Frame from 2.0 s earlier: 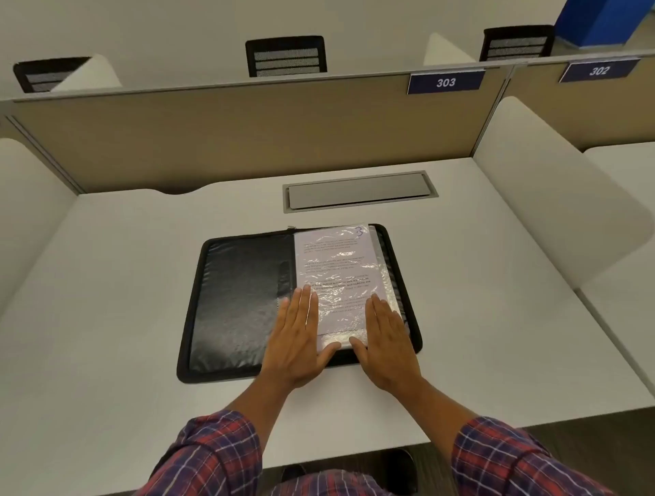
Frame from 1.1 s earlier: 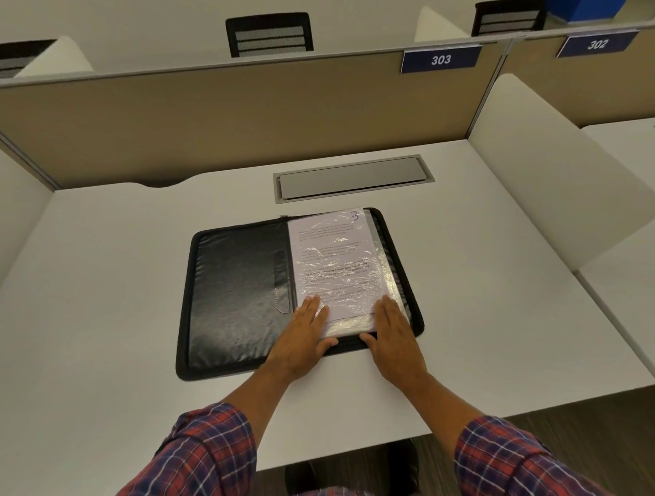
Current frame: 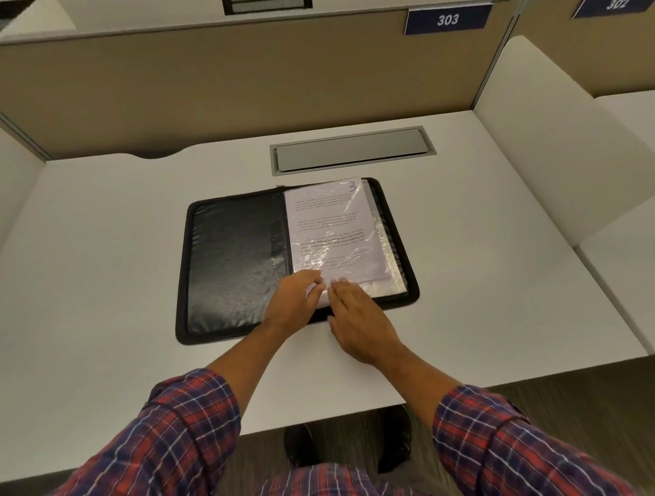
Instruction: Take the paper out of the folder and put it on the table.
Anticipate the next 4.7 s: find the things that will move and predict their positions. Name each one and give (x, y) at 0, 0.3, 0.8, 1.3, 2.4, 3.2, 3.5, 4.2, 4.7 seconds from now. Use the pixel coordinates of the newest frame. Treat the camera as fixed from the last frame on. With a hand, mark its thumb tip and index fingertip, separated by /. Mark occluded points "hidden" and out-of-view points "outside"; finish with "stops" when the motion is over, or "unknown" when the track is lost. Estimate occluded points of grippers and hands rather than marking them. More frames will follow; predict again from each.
printed sheet marked 3: (332, 233) (333, 233) (330, 273) (331, 272) (366, 338) (384, 408) (352, 389) (224, 284) (138, 231)
left hand: (321, 282)/(322, 283) (324, 283)/(324, 281) (329, 307)/(323, 280) (327, 309)/(325, 285) (320, 342)/(316, 339) (318, 398)/(324, 399) (289, 380)/(293, 379) (179, 287)/(187, 284) (101, 232)/(105, 231)
right hand: (330, 315)/(332, 287) (324, 316)/(340, 279) (333, 350)/(347, 319) (386, 304)/(389, 302) (404, 349)/(405, 348) (404, 363)/(397, 358) (381, 342)/(378, 342) (272, 277)/(278, 282) (191, 234)/(190, 237)

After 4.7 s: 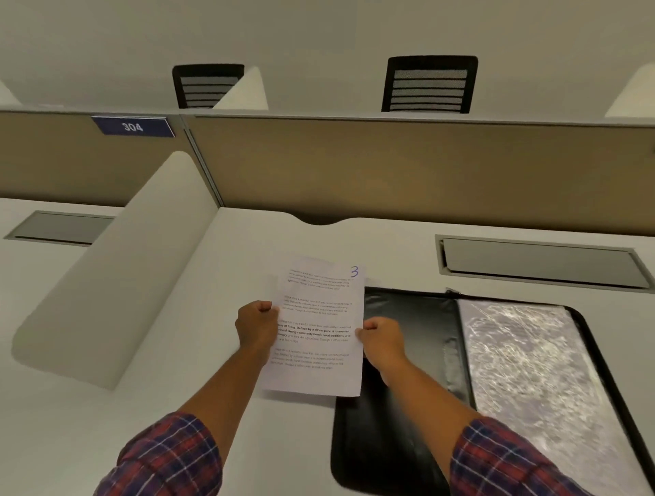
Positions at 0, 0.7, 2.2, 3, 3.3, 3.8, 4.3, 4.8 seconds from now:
printed sheet marked 3: (316, 324) (291, 277) stops
clear plastic sleeve: (540, 391) (540, 391) (540, 391) (532, 388) (453, 361) (409, 377) (418, 378) (419, 386)
left hand: (272, 307)/(278, 309) (255, 262)/(255, 265) (505, 437)/(464, 380) (559, 400)/(513, 384) (466, 374)/(460, 365) (379, 380)/(373, 374) (438, 410)/(438, 386) outside/(535, 470)
right hand: (359, 332)/(358, 336) (324, 275)/(328, 281) (543, 454)/(590, 433) (546, 449)/(536, 412) (490, 467)/(495, 413) (535, 493)/(538, 440) outside/(559, 461) outside

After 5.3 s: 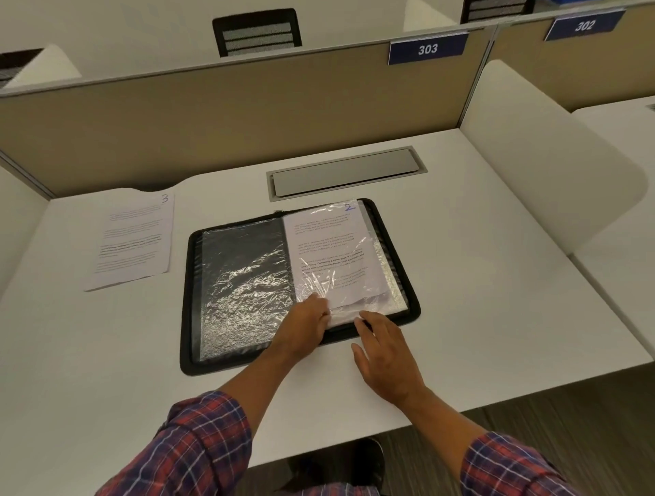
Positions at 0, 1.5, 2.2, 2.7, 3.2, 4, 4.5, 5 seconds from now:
printed sheet marked 2: (336, 255) (338, 272) (342, 289) (348, 310) (354, 329) (359, 394) (343, 387) (318, 334)
left hand: (328, 314)/(326, 319) (329, 316)/(326, 304) (336, 327)/(324, 298) (338, 331)/(325, 304) (337, 339)/(323, 311) (318, 386)/(296, 355) (290, 376)/(287, 364) (273, 326)/(272, 320)
right hand: (357, 346)/(362, 320) (331, 352)/(345, 324) (387, 318)/(397, 314) (383, 330)/(386, 328) (384, 342)/(384, 333) (393, 424)/(381, 404) (386, 410)/(377, 394) (354, 327)/(352, 325)

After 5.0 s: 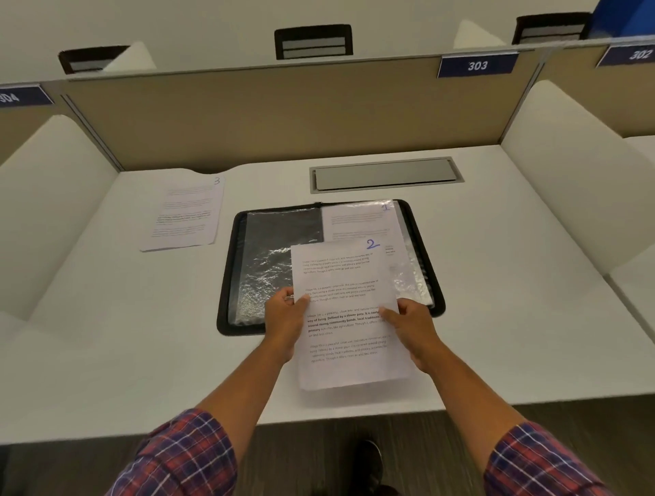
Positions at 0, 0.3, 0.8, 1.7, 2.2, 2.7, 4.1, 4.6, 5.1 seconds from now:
printed sheet marked 2: (346, 311) (330, 291) (253, 261) (185, 221) stops
clear plastic sleeve: (375, 236) (375, 236) (375, 236) (375, 236) (375, 236) (375, 236) (375, 236) (347, 245) (279, 251)
left hand: (307, 297)/(306, 291) (288, 279)/(284, 280) (206, 251)/(206, 250) (151, 209)/(149, 211) (155, 210)/(147, 212) (192, 213)/(178, 204) (342, 291)/(329, 262) (341, 225)/(334, 236) (277, 259)/(277, 249)
right hand: (381, 308)/(379, 307) (365, 288)/(363, 289) (291, 259)/(285, 265) (216, 215)/(215, 218) (208, 215)/(220, 208) (223, 227)/(240, 202) (386, 293)/(400, 286) (331, 268)/(331, 249) (311, 278)/(333, 256)

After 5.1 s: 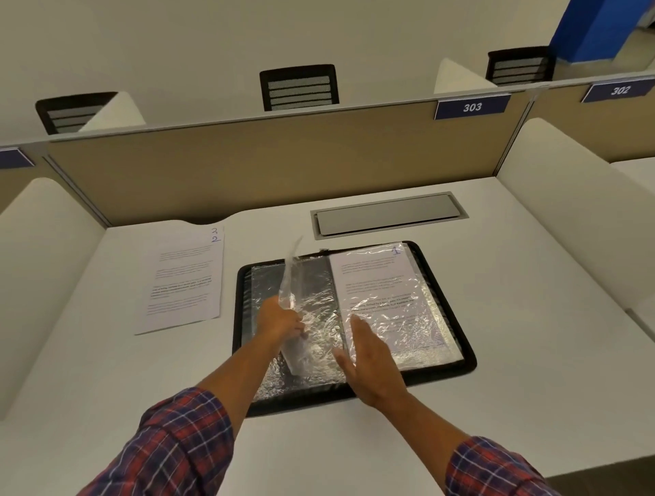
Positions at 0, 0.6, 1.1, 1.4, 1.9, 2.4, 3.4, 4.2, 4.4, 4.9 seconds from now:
printed sheet marked 1: (387, 301) (387, 301) (387, 301) (387, 301) (387, 301) (387, 301) (390, 333) (394, 362) (400, 369) (415, 405)
clear plastic sleeve: (291, 309) (299, 326) (294, 319) stops
left hand: (292, 322)/(290, 311) (260, 340)/(258, 310) (360, 357)/(357, 335) (384, 373)/(381, 354) (386, 362)/(384, 365) (380, 351)/(382, 353) (400, 406)/(400, 361) (416, 452)/(423, 422) (411, 429)/(399, 402) (379, 394)/(362, 396)
right hand: (338, 350)/(355, 317) (359, 368)/(377, 336) (381, 381)/(402, 353) (408, 390)/(428, 362) (423, 394)/(432, 360) (396, 392)/(396, 362) (427, 400)/(432, 372) (438, 369)/(444, 371) (441, 374)/(442, 372) (455, 404)/(442, 392)

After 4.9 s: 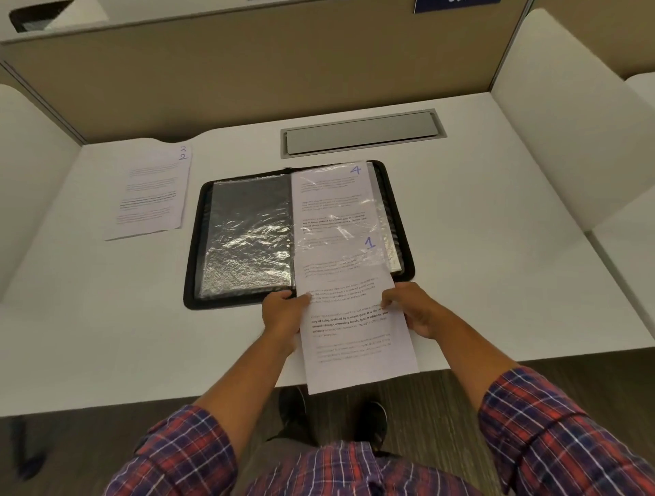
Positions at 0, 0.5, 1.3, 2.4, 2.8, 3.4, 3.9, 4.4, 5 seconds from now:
printed sheet marked 1: (352, 310) (353, 342) (316, 298) (159, 218) (153, 201) (153, 203) (147, 201) stops
left hand: (312, 294)/(300, 297) (305, 315)/(305, 319) (262, 270)/(268, 269) (115, 191)/(114, 194) (117, 179)/(117, 184) (125, 183)/(116, 184) (158, 185)/(142, 176) (244, 219)/(227, 196) (312, 259)/(299, 229)
right hand: (380, 305)/(372, 296) (381, 305)/(366, 295) (348, 260)/(356, 266) (191, 200)/(193, 202) (182, 182)/(186, 183) (179, 188)/(188, 186) (194, 191)/(211, 172) (271, 222)/(293, 196) (347, 257)/(381, 251)

